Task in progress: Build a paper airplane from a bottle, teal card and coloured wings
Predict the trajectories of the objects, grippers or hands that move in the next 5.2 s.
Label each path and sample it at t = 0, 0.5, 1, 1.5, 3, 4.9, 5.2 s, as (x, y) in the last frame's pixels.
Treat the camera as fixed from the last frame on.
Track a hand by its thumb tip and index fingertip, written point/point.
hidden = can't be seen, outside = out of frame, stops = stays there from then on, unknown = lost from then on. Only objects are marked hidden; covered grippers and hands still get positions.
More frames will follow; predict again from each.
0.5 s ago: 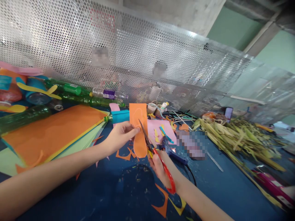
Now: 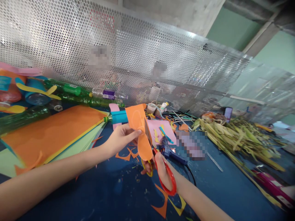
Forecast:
orange paper propeller cutout: (141, 131) (142, 131) (141, 131) (142, 132) (141, 132) (142, 139) (142, 139)

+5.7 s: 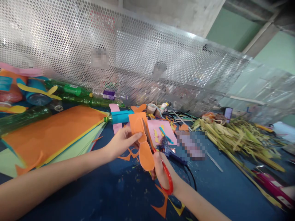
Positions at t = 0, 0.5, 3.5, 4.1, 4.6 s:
orange paper propeller cutout: (142, 139) (142, 139) (144, 150) (142, 150) (139, 149)
right hand: (153, 151)/(151, 169) (152, 151)/(150, 167) (148, 153)/(135, 151) (150, 153)/(138, 163) (150, 154)/(146, 171)

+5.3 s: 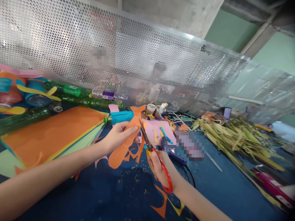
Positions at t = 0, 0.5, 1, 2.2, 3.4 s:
orange paper propeller cutout: (127, 141) (123, 136) (124, 130) (127, 129) (123, 132)
left hand: (140, 127)/(138, 134) (138, 127)/(135, 132) (136, 127)/(135, 127) (138, 131)/(140, 140) (141, 132)/(140, 141)

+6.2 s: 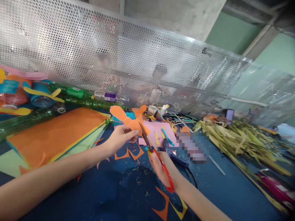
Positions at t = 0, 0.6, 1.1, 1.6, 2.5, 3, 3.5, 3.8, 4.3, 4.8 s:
orange paper propeller cutout: (128, 122) (128, 123) (130, 125) (131, 126) (131, 126) (132, 124) (133, 122) stops
left hand: (141, 131)/(138, 136) (141, 130)/(139, 136) (144, 134)/(141, 140) (144, 137)/(142, 141) (144, 136)/(142, 141) (143, 135)/(141, 140) (141, 130)/(138, 137) (141, 129)/(138, 138) (140, 129)/(139, 134) (139, 126)/(139, 129)
right hand: (149, 151)/(159, 167) (150, 153)/(154, 171) (152, 155)/(151, 168) stops

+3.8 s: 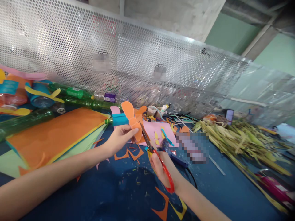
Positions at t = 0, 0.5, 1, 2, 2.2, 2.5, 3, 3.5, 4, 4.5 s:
orange paper propeller cutout: (133, 122) (134, 122) (133, 122) (137, 126) stops
left hand: (141, 130)/(138, 138) (140, 129)/(139, 134) (139, 127)/(138, 129) (141, 133)/(143, 135) (142, 133)/(143, 135) (142, 133)/(143, 136) (142, 133)/(143, 136) (140, 129)/(140, 137) stops
right hand: (149, 151)/(159, 168) (149, 152)/(159, 167) (146, 153)/(157, 168) (148, 156)/(149, 169) (147, 155)/(149, 170) (148, 154)/(152, 169) (147, 155)/(155, 169) (147, 156)/(156, 167) (146, 157)/(156, 166) (149, 147)/(153, 164)

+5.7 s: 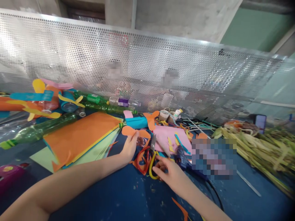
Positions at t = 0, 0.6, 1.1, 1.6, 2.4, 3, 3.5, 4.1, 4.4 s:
orange paper propeller cutout: (136, 133) (151, 152) (146, 198) (144, 182) (143, 166) (141, 171) stops
red and yellow scissors: (150, 156) (155, 138) stops
bottle airplane with teal body and coloured wings: (136, 123) (136, 123) (136, 122) (136, 123) (143, 132) (141, 131) (138, 132) (136, 130) (136, 131)
blue hot glue gun: (191, 168) (191, 168) (191, 168) (191, 168) (191, 168) (184, 164) (175, 148) (164, 172) (160, 176)
left hand: (140, 131)/(143, 136) (155, 151)/(155, 155) (124, 126)/(127, 121) (122, 127)/(126, 120) (140, 149)/(144, 146) (141, 154)/(146, 147) (141, 154)/(145, 145) (140, 153)/(142, 142) (140, 154)/(143, 143)
right hand: (153, 167)/(151, 159) (159, 156)/(159, 157) (155, 184)/(151, 184) (151, 175)/(148, 176) (154, 166)/(152, 166) (191, 171)/(185, 162) (168, 149)/(170, 158) (157, 174)/(158, 172) (154, 177)/(156, 179)

